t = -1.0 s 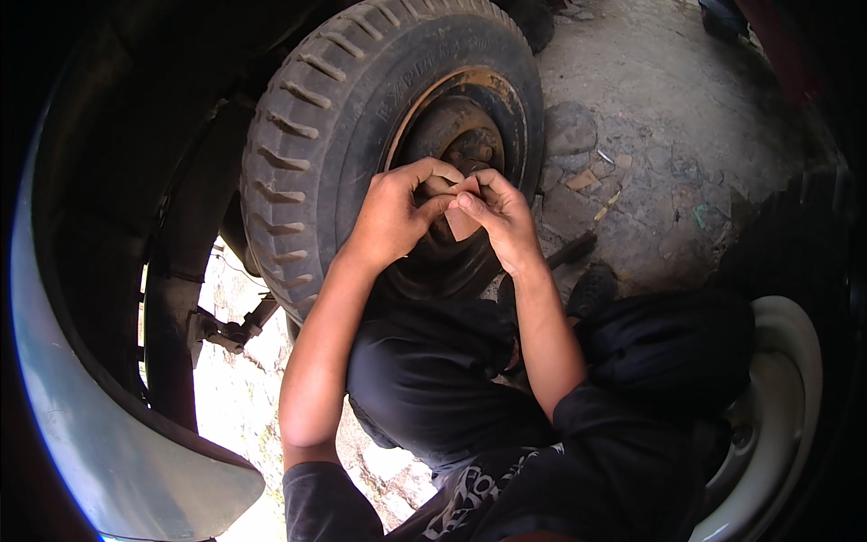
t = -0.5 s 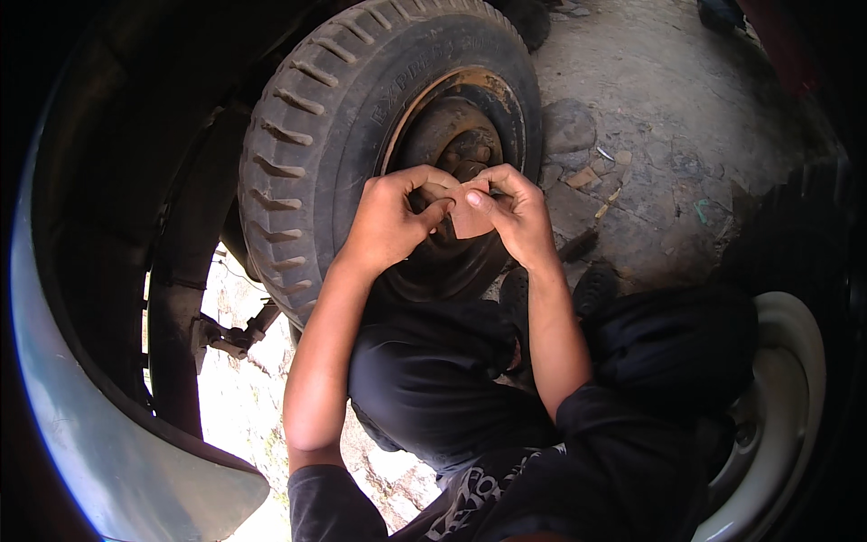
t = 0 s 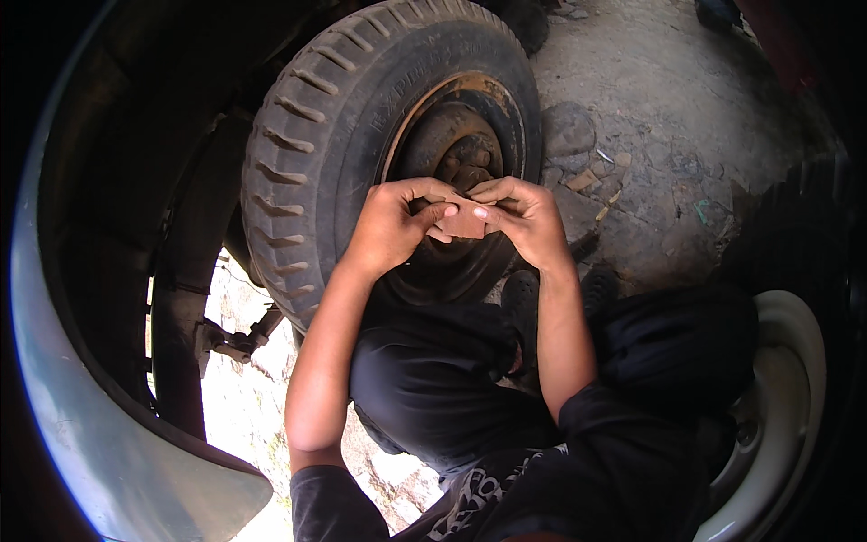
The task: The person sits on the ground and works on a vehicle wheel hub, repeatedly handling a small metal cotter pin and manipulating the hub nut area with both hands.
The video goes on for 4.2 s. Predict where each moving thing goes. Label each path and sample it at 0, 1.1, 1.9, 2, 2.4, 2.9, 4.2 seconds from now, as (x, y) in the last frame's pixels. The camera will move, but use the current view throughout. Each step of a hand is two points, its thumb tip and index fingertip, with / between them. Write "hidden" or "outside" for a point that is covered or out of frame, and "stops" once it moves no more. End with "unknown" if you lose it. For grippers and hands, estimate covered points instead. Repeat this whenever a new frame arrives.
small piece of reddish-brown sandpaper: (463, 220) (459, 201) (483, 189) (491, 187) (509, 187) hidden hidden
left hand: (451, 208)/(457, 191) (454, 208)/(457, 190) (464, 190)/(467, 181) (475, 193)/(478, 174) (419, 167)/(439, 144) (425, 162)/(445, 141) (423, 175)/(447, 161)
right hand: (475, 208)/(472, 195) (461, 204)/(462, 190) (483, 194)/(477, 177) (500, 189)/(494, 173) (507, 172)/(507, 162) (463, 205)/(469, 198) (467, 211)/(477, 210)

